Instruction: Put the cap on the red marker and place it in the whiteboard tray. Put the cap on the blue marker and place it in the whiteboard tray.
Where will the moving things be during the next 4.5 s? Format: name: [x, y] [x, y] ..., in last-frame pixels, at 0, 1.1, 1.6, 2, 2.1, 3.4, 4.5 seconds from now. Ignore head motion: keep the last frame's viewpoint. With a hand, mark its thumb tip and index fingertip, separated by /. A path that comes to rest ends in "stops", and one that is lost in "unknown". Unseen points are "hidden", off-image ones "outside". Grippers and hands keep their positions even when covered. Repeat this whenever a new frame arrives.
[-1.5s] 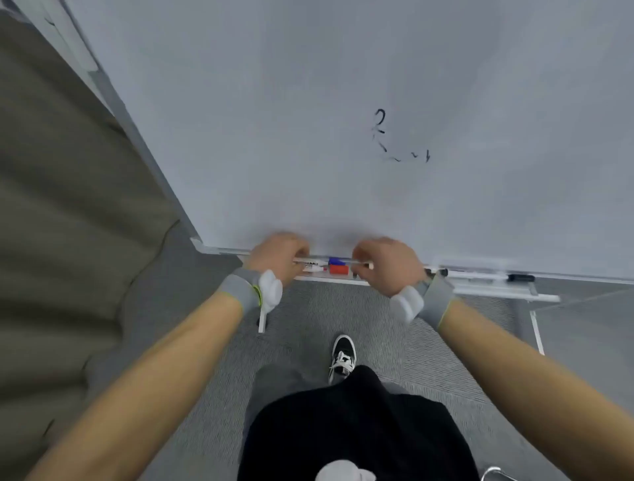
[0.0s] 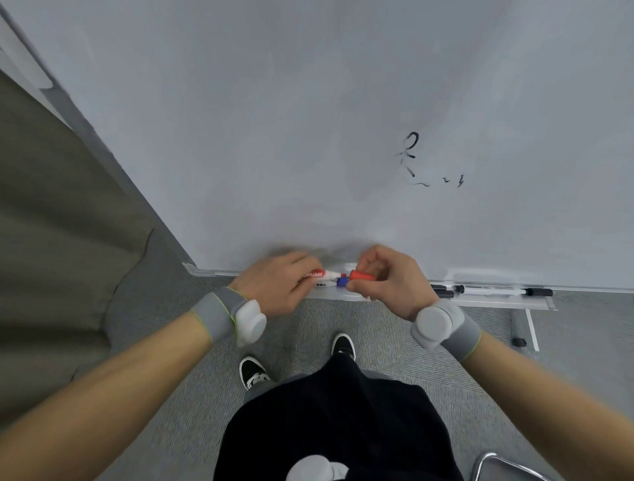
red whiteboard marker: [313, 274] [308, 290] [304, 292] [309, 283] stops
red marker cap: [362, 276] [334, 291] [325, 293] [329, 285] stops
blue marker cap: [343, 282] [342, 281] [343, 283] [344, 284] [343, 285] [351, 292] [355, 274]
left hand: [316, 275]/[319, 270] [315, 295]/[314, 287] [306, 293]/[305, 286] [295, 285]/[299, 282] [291, 289]/[299, 283] [297, 292]/[305, 278] [324, 281]/[312, 277]
right hand: [346, 286]/[360, 272] [341, 284]/[344, 278] [347, 285]/[349, 279] [347, 284]/[348, 280] [347, 286]/[348, 282] [353, 298]/[352, 292] [353, 277]/[351, 269]

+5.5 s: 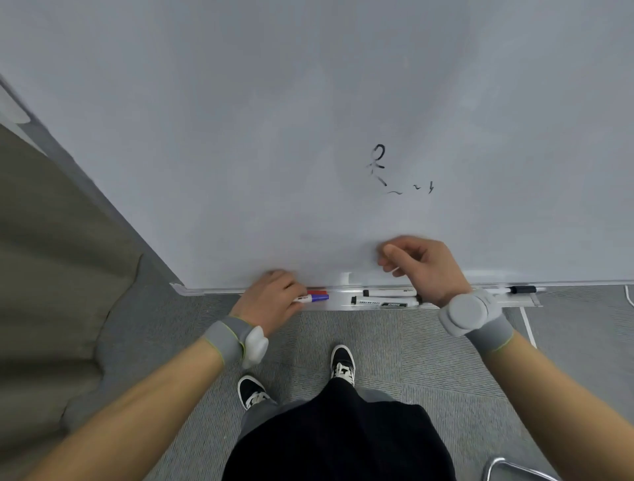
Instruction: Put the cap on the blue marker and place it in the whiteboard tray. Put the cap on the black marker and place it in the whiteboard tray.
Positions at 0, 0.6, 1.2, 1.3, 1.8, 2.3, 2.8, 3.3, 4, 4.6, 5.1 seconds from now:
black whiteboard marker: [384, 303] [384, 303] [408, 299] [410, 299] [419, 289] [432, 290] [424, 295] [407, 299] hidden hidden hidden
black marker cap: [430, 297] [430, 297] [429, 299] [432, 304] [442, 292] [445, 294] [438, 301] [419, 299] hidden hidden hidden
black whiteboard marker: [497, 291] [497, 291] [497, 291] [497, 291] [497, 291] [497, 291] [497, 291] [497, 291] [490, 290] [514, 284] [522, 286]
left hand: [299, 307]/[299, 296] [334, 307]/[333, 298] [378, 318]/[377, 305] [380, 315]/[379, 304] [392, 295]/[394, 289] [412, 291]/[412, 288] [408, 301]/[405, 295] [399, 303]/[396, 288] [470, 286]/[473, 286] [490, 282]/[493, 273] [510, 288]/[504, 278]
right hand: [387, 248]/[380, 256] [457, 293]/[458, 289] [433, 310]/[435, 297] [433, 313]/[435, 300] [446, 299]/[443, 286] [447, 298]/[440, 288] [451, 298]/[447, 289] [541, 286]/[540, 280] [531, 297]/[527, 288] [567, 291]/[562, 282] [569, 291]/[565, 282]

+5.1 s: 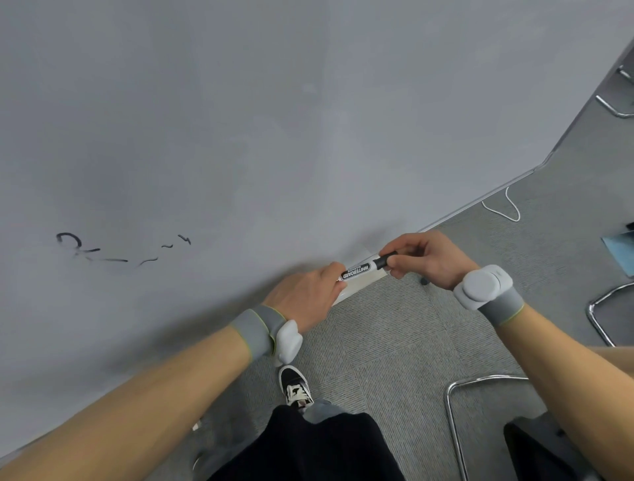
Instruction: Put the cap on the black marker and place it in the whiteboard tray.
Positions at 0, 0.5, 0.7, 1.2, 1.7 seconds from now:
black whiteboard marker: [359, 270] [366, 266] [365, 266] [355, 272] [342, 285]
left hand: [342, 282]/[337, 273] [351, 278]/[346, 269] [352, 278]/[347, 269] [347, 282]/[341, 277] [326, 295]/[325, 289]
right hand: [389, 261]/[382, 255] [397, 256]/[389, 252] [396, 255]/[388, 251] [381, 262]/[373, 262] [358, 280]/[360, 270]

